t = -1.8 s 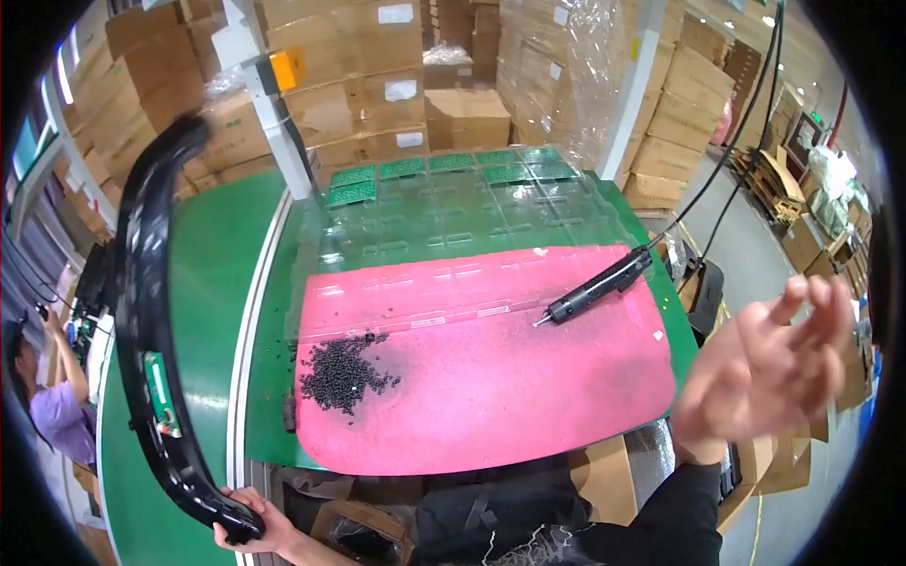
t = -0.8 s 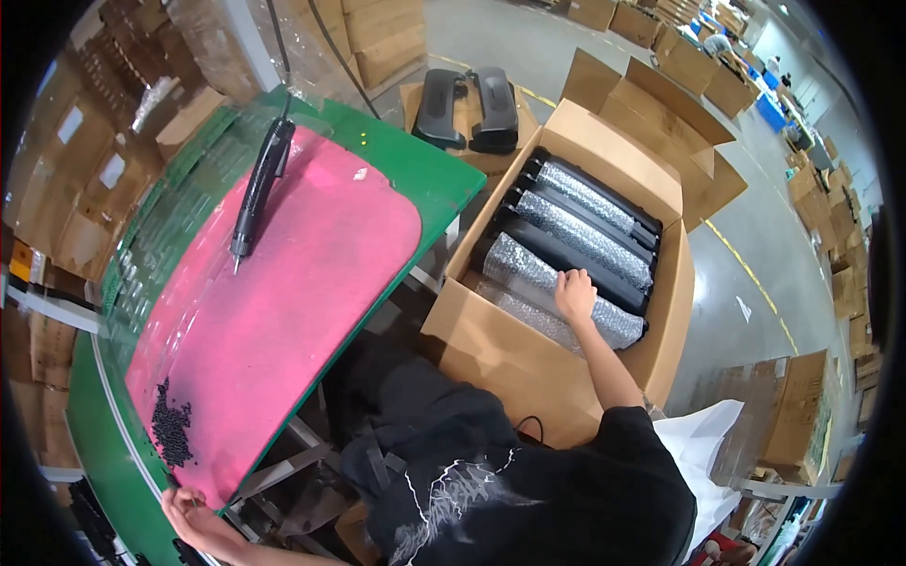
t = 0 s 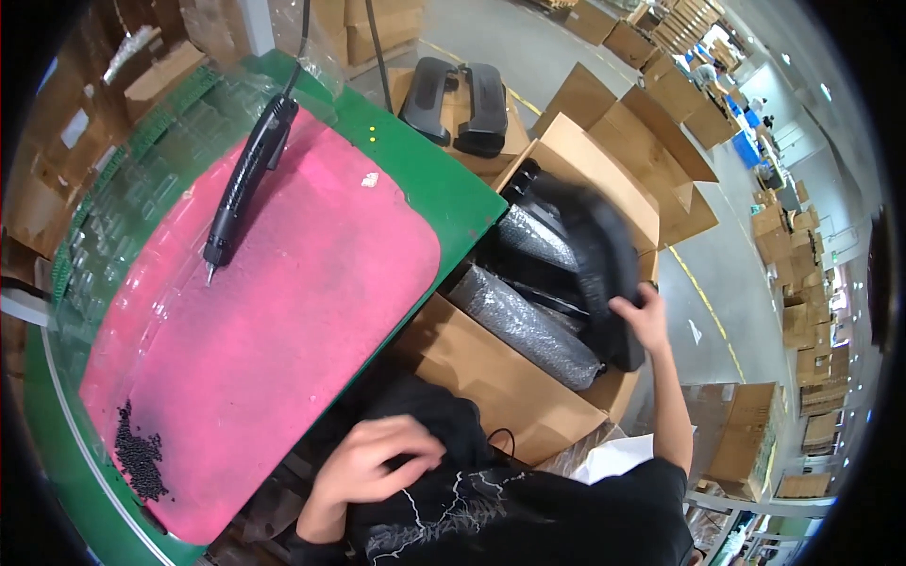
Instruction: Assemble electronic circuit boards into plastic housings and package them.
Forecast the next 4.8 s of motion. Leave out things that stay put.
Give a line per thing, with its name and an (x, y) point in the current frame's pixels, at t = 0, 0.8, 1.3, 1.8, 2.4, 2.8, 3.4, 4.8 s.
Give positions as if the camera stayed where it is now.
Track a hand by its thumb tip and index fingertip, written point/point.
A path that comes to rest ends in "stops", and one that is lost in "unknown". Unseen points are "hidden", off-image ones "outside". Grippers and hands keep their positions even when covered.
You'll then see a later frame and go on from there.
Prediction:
black plastic housing: (602, 262) (289, 407) (272, 381) (287, 359) stops
green circuit board: (117, 159) (117, 159) (117, 159) (144, 137) (144, 459) (277, 501) (231, 423) (241, 400)
left hand: (428, 460)/(435, 454) (246, 507)/(188, 447) (196, 484)/(195, 473) (191, 477)/(202, 491) (194, 482)/(160, 420) (297, 517)/(286, 467) (254, 459)/(209, 409) (249, 440)/(203, 401)
right hand: (615, 303)/(627, 300) (417, 347)/(363, 348) (175, 139)/(160, 131) (166, 133)/(158, 118) (264, 480)/(173, 442) (325, 430)/(303, 427) (307, 392)/(255, 347) (303, 369)/(250, 333)

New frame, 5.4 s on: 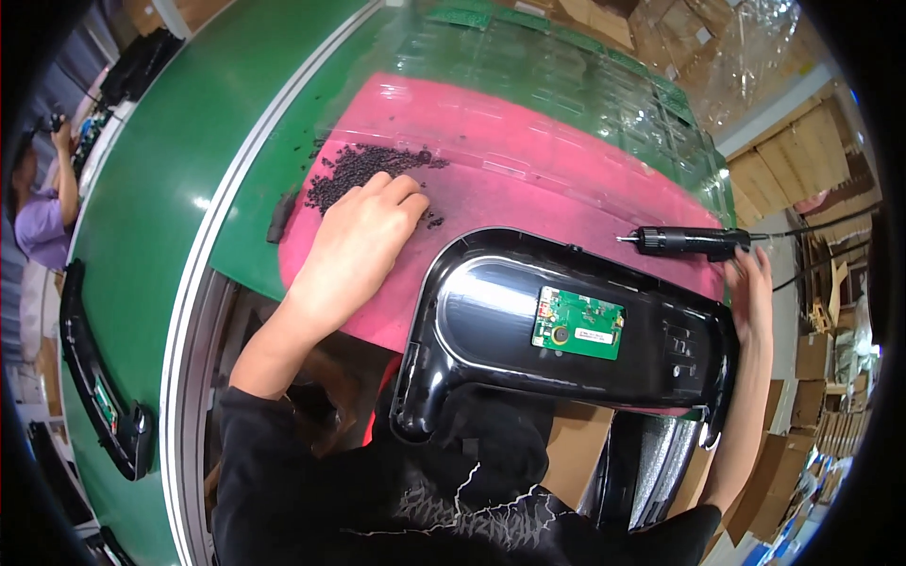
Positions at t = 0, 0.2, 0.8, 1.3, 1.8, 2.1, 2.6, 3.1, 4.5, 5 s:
black electric screwdriver: (689, 242) (693, 227) (742, 288) (748, 378) (740, 395) (739, 384) (748, 331) (734, 320) (704, 340) (706, 355)
left hand: (400, 223)/(418, 205) (401, 211)/(413, 202) (552, 280)/(565, 266) (576, 329)/(585, 317) (577, 348)/(595, 319) (578, 352)/(585, 336) (540, 345)/(548, 327) (531, 342)/(528, 330) (528, 281)/(530, 272) (551, 331)/(548, 314)
right hand: (741, 252)/(744, 241) (740, 203)/(739, 201) (789, 262)/(774, 220) (816, 398)/(817, 336) (806, 441)/(819, 363) (796, 423)/(804, 342) (739, 312)/(749, 280) (727, 302)/(727, 270) (779, 368)/(769, 306) (785, 401)/(774, 334)

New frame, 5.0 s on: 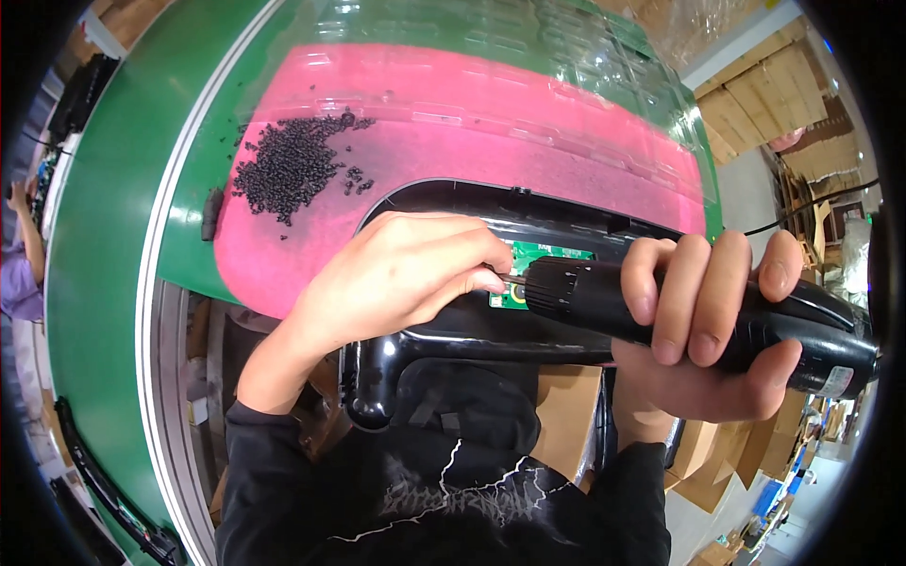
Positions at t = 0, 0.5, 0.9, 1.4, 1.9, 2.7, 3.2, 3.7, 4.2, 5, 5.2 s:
black electric screwdriver: (691, 311) (682, 243) (678, 220) (691, 260) (698, 308) (632, 290) (676, 344) (676, 366) (727, 297) (715, 289) (712, 279)
left hand: (502, 286)/(495, 267) (489, 256)/(457, 254) (486, 293)/(470, 269) (495, 277)/(478, 259) (499, 288)/(484, 276) (491, 280)/(480, 267) (486, 308)/(487, 292) (482, 305)/(486, 288) (479, 291)/(485, 267) (475, 286)/(481, 268) (388, 238)/(394, 239)
right hand: (797, 372)/(779, 281) (659, 222)/(646, 180) (597, 208)/(600, 169) (749, 255)/(711, 205) (779, 330)/(737, 264) (555, 327)/(576, 268) (745, 428)/(720, 327) (759, 440)/(740, 343) (742, 287)/(727, 256) (705, 276)/(698, 249) (698, 273)/(690, 241)

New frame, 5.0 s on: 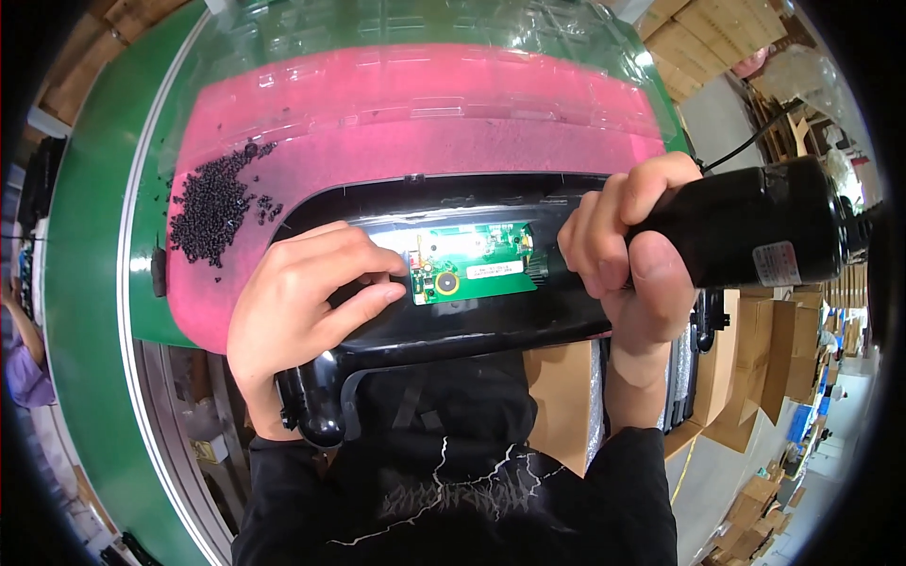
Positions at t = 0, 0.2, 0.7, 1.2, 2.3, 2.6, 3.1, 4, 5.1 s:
black plastic housing: (474, 269) (474, 269) (477, 275) (58, 215) (63, 342) stops
black plastic housing: hidden hidden hidden (642, 382) (665, 387) (759, 385) (479, 268) (443, 261) (443, 261)
green circuit board: (471, 263) (471, 263) (475, 271) (69, 190) (69, 355) stops
green circuit board: hidden hidden hidden hidden hidden hidden hidden outside (421, 370)
black electric screwdriver: (687, 236) (680, 224) (598, 108) (573, 118) stops
left hand: (394, 289)/(395, 270) (263, 274)/(272, 272) (290, 392)/(336, 361) (108, 399)/(111, 382) (161, 347)/(189, 316) (335, 343)/(345, 326) (304, 317)/(296, 315) (261, 291)/(253, 310) (361, 404)/(425, 308)
right hand: (638, 239)/(635, 199) (628, 236)/(622, 191) (712, 141)/(688, 119) (747, 302)/(756, 305) (683, 393)/(685, 394) (792, 389)/(786, 378) (599, 347)/(610, 367) (556, 22)/(554, 7) (478, 356)/(475, 316)

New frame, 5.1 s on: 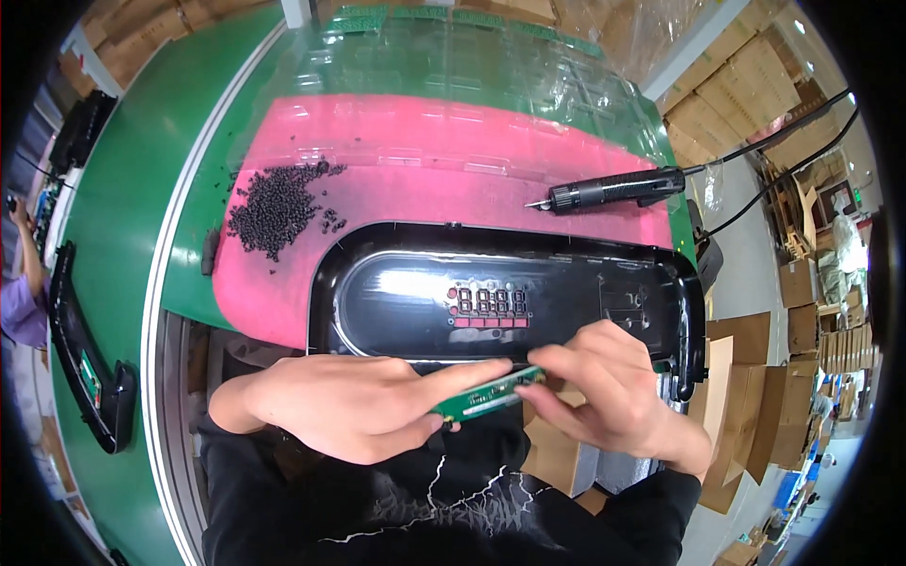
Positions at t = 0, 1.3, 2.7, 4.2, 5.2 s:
green circuit board: (488, 395) (486, 328) (468, 295) stops
black electric screwdriver: (614, 188) (614, 188) (614, 188) (558, 348) (553, 329)
left hand: (425, 422)/(497, 342) (417, 350)/(440, 285) (412, 292)/(407, 249) (440, 325)/(438, 310) (407, 263)/(403, 257)
right hand: (536, 388)/(545, 350) (532, 362)/(552, 301) (540, 320)/(558, 256) (698, 406)/(676, 337) (647, 410)/(628, 317)

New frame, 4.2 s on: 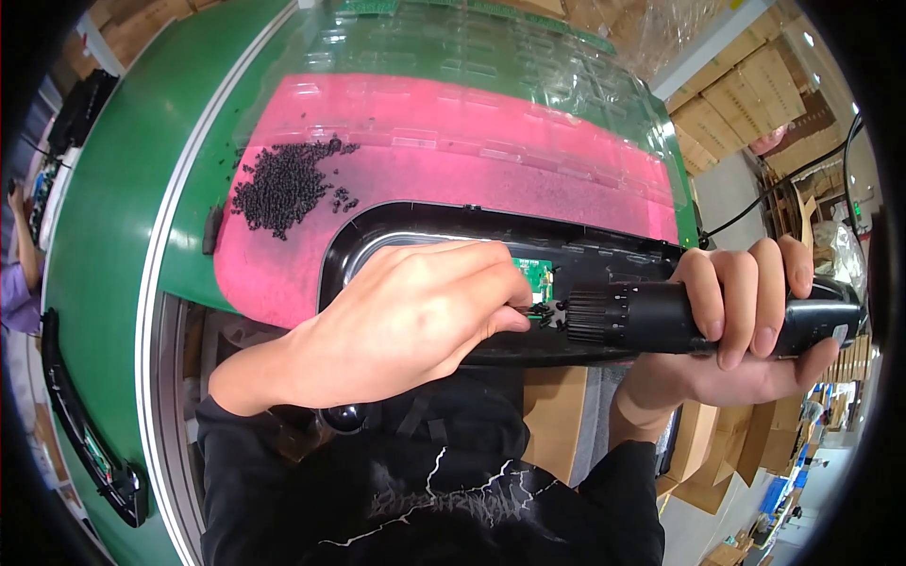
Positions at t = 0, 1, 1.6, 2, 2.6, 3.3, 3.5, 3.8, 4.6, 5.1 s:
black electric screwdriver: (701, 317) (693, 309) (672, 247) (658, 223) (656, 265) (616, 245) (615, 230) (612, 231) (611, 227) (592, 182)
left hand: (501, 322)/(503, 300) (450, 242)/(447, 232) (455, 311)/(456, 295) (448, 309)/(445, 298) (446, 298)/(451, 290) (447, 266)/(439, 252) (443, 256)/(422, 253) stops
right hand: (834, 347)/(804, 282) (798, 365)/(758, 269) (720, 232)/(658, 192) (691, 200)/(621, 183) (761, 263)/(684, 202) (701, 260)/(602, 175) (626, 188)/(560, 173) (641, 188)/(558, 172) (611, 185)/(551, 173) (549, 174)/(495, 158)

